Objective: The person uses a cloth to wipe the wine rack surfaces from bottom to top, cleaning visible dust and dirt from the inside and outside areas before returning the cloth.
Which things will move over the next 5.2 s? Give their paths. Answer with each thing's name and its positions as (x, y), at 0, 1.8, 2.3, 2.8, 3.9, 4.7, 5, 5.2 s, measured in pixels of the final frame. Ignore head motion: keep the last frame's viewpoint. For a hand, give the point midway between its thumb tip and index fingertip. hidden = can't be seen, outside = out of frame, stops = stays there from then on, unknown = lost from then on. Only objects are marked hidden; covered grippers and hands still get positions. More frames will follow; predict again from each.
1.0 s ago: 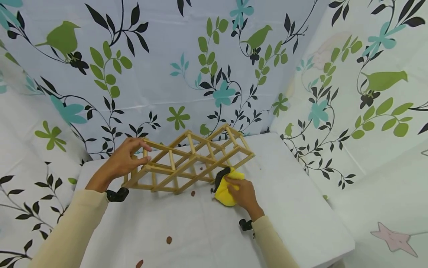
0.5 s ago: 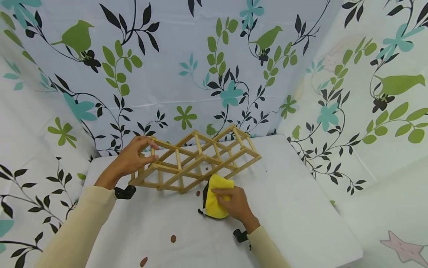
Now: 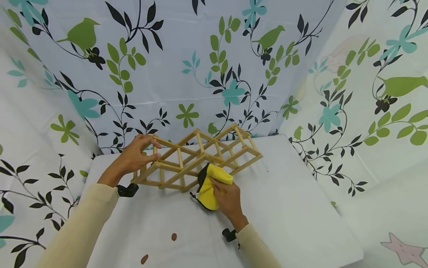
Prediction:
wooden lattice wine rack: (198, 159) (199, 158) (197, 157) (197, 157) (197, 158) (192, 165) (191, 164) (189, 163)
yellow cloth with black trim: (211, 187) (172, 203) (201, 192) hidden (248, 179) (240, 155) (231, 162) (227, 161)
left hand: (157, 152) (157, 152) (156, 150) (158, 150) (157, 152) (147, 157) stops
right hand: (211, 179) (170, 195) (194, 188) unknown

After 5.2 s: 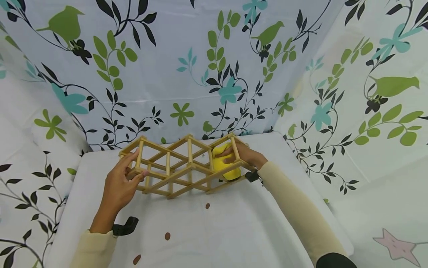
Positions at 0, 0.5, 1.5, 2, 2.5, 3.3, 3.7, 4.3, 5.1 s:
wooden lattice wine rack: (189, 166) (190, 166) (193, 166) (192, 167) (191, 168) (191, 167) (192, 167) (192, 163) (191, 151)
yellow cloth with black trim: (227, 162) (227, 164) (255, 135) (210, 147) (188, 166) (185, 166) (191, 168) (226, 135) (234, 141)
left hand: (142, 160) (143, 160) (146, 161) (146, 164) (146, 163) (145, 163) (147, 163) (148, 158) (151, 144)
right hand: (219, 158) (220, 158) (251, 130) (205, 144) (181, 162) (178, 161) (183, 161) (223, 133) (236, 135)

